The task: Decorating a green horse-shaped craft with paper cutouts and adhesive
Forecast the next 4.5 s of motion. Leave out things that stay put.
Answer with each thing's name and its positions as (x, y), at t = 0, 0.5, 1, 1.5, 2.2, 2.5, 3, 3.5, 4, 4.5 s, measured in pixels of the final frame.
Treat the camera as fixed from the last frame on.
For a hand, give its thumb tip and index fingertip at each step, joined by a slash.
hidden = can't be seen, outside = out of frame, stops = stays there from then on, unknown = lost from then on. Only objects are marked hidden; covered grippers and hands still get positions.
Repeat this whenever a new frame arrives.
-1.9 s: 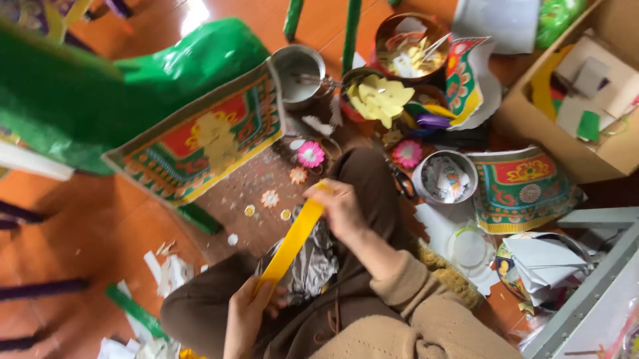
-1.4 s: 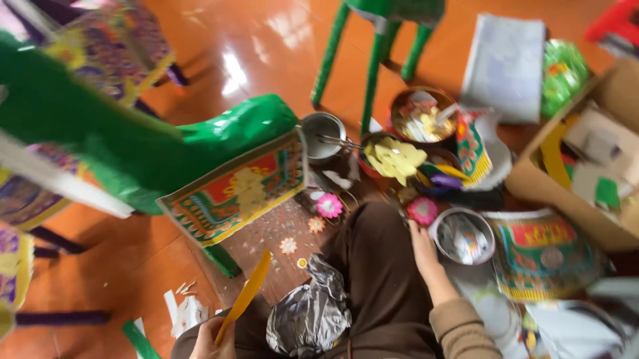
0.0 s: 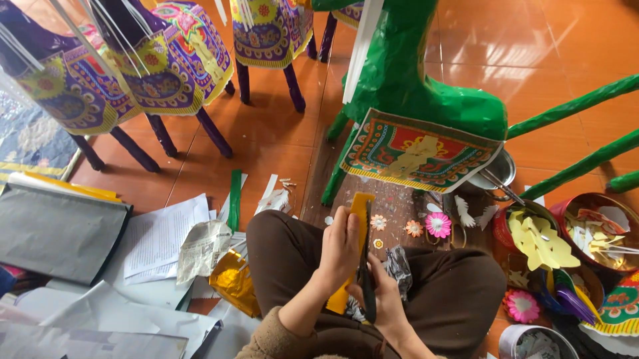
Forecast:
yellow paper mane strip: (354, 234) (354, 225) (355, 219) (352, 212) (348, 209) (334, 222) (339, 220) (332, 222) (336, 233) (350, 242)
black scissors: (366, 274) (360, 280) (360, 273) (354, 270) (349, 267) (342, 269) (347, 266) (344, 270) (431, 307) outside
left hand: (355, 216)/(355, 226) (347, 222)/(344, 234) (345, 225)/(343, 235) (340, 228)/(342, 238) (337, 226)/(337, 244) (327, 220)/(329, 233) (329, 224)/(330, 239) (322, 218)/(325, 235) (334, 219)/(338, 221) (355, 249)/(344, 250)
right hand: (347, 286)/(357, 256) (338, 300)/(357, 254) (348, 295)/(348, 257) (338, 287)/(346, 256) (333, 285)/(341, 259) (328, 297)/(340, 257) (331, 287)/(341, 258) (332, 294)/(340, 258) (416, 326)/(427, 291) (482, 338)/(488, 328)

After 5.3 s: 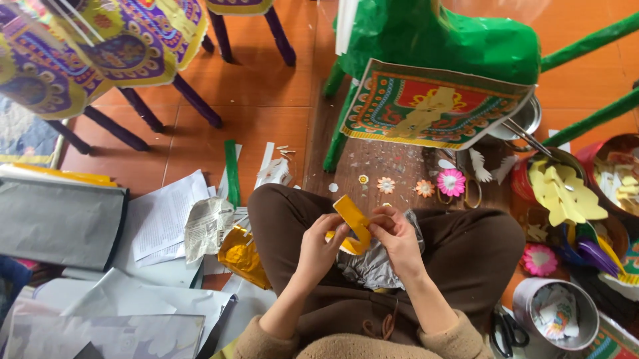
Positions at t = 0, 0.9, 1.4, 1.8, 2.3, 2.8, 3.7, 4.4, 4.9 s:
yellow paper mane strip: (353, 223) (362, 229) (347, 232) (350, 236) (382, 236) (409, 224) (368, 215) (380, 212) (357, 193)
left hand: (348, 225)/(346, 221) (365, 232)/(355, 237) (348, 221)/(343, 217) (337, 219)/(339, 215) (141, 266)/(161, 269) (357, 242)/(352, 203) (391, 200)/(392, 200) (388, 207)/(390, 210) (364, 186)/(372, 187)
right hand: (370, 226)/(375, 209) (368, 220)/(373, 215) (367, 234)/(366, 235) (365, 243)/(355, 241) (434, 233)/(444, 231) (416, 189)/(422, 191) (392, 179)/(401, 165) (398, 188)/(403, 185) (381, 238)/(388, 227)

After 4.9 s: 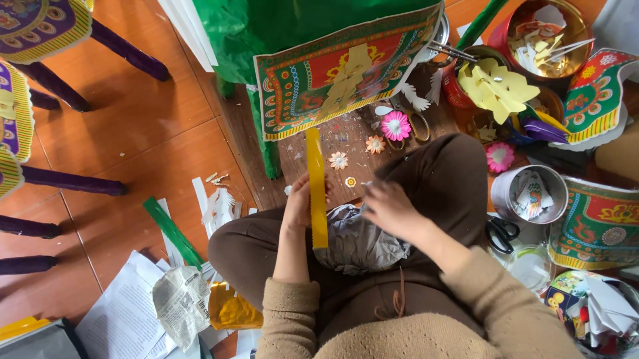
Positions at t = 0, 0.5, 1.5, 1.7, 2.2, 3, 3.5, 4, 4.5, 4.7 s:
yellow paper mane strip: (316, 189) (329, 196) (329, 189) (341, 181) (338, 158) (317, 154) (311, 156) (313, 161) stops
thin glue stick: hidden hidden hidden hidden hidden (430, 60) (438, 79) (349, 161) (314, 136) (322, 147)
left hand: (319, 179)/(327, 175) (333, 186)/(342, 183) (327, 177)/(335, 176) (348, 180)/(342, 167) (333, 179)/(332, 171) (324, 172)/(324, 170) (323, 176)/(315, 169) (324, 183)/(318, 175) stops
right hand: (362, 219)/(363, 205) (391, 227)/(399, 231) (373, 208)/(385, 208) (343, 156)/(352, 157) (381, 133)/(374, 119) (441, 73)/(435, 78) (453, 104)/(448, 105) (377, 178)/(357, 164) (322, 144)/(327, 154) (326, 132)/(320, 124)

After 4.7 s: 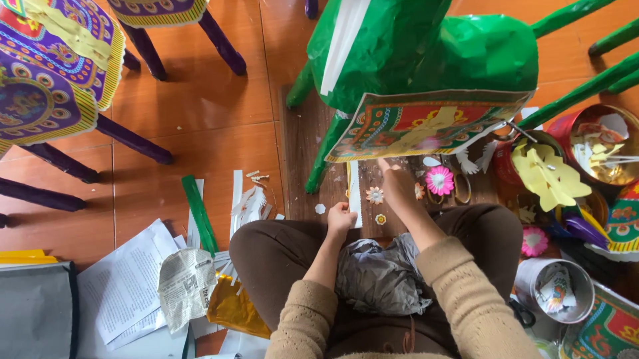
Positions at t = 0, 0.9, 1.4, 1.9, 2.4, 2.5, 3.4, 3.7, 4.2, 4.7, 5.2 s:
yellow paper mane strip: (354, 193) (369, 189) (357, 192) (353, 195) (350, 193) (349, 192) (349, 192) (349, 193) (348, 190) (352, 191) (356, 190)
thin glue stick: (375, 184) (388, 230) (380, 238) (402, 219) (359, 200) (357, 197) (353, 195) (358, 198) (364, 233) (386, 242) (505, 134)
left hand: (357, 216)/(355, 208) (356, 218)/(354, 207) (359, 217)/(357, 207) (358, 212)/(354, 206) (353, 199)/(356, 203) (351, 199)/(356, 203) (356, 199)/(353, 201) (352, 200)/(355, 198) (344, 188)/(354, 191) (351, 195)/(354, 198) (360, 203)/(364, 202)
right hand: (385, 172)/(379, 162) (405, 252)/(396, 238) (408, 268)/(397, 255) (429, 258)/(419, 240) (384, 221)/(371, 214) (378, 215)/(369, 210) (379, 223)/(365, 206) (378, 225)/(364, 203) (399, 273)/(382, 251) (413, 279)/(396, 255) (513, 158)/(509, 156)

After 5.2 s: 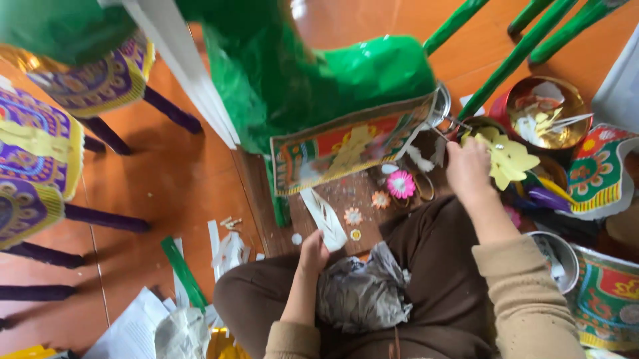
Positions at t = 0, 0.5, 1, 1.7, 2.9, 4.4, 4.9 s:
yellow paper mane strip: (323, 217) (326, 217) (332, 217) hidden outside outside outside
left hand: (330, 229)/(334, 227) (324, 240)/(341, 240) (281, 269)/(275, 252) unknown
right hand: (454, 154)/(452, 152) (345, 239)/(345, 239) (405, 183)/(394, 182) unknown

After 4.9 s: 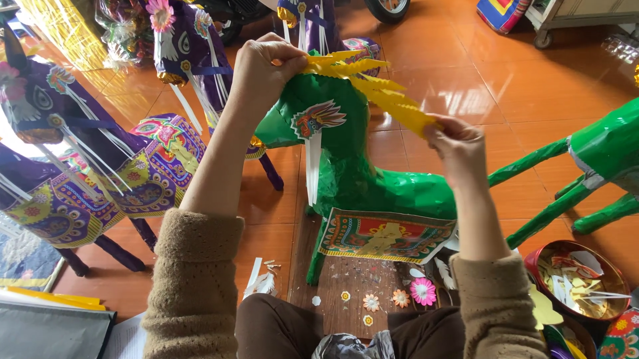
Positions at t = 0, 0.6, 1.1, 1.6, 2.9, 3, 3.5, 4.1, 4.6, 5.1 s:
yellow paper mane strip: (367, 84) (359, 86) (355, 86) (353, 85) (352, 82) (352, 81) (357, 83) (357, 81) stops
left hand: (309, 61)/(309, 57) (305, 61)/(307, 59) (303, 62)/(304, 59) (303, 63)/(304, 58) (304, 64)/(304, 61) (302, 65)/(302, 61) (301, 63)/(303, 47) (299, 63)/(302, 53) (275, 56)/(273, 31) (292, 272)/(296, 256)
right hand: (427, 128)/(428, 116) (396, 145)/(397, 134) (370, 150)/(370, 141) (367, 151)/(367, 139) (370, 143)/(380, 123) (370, 145)/(382, 123) (368, 159)/(377, 139) (381, 149)/(378, 140) (377, 172)/(386, 158) (371, 295)/(371, 290)

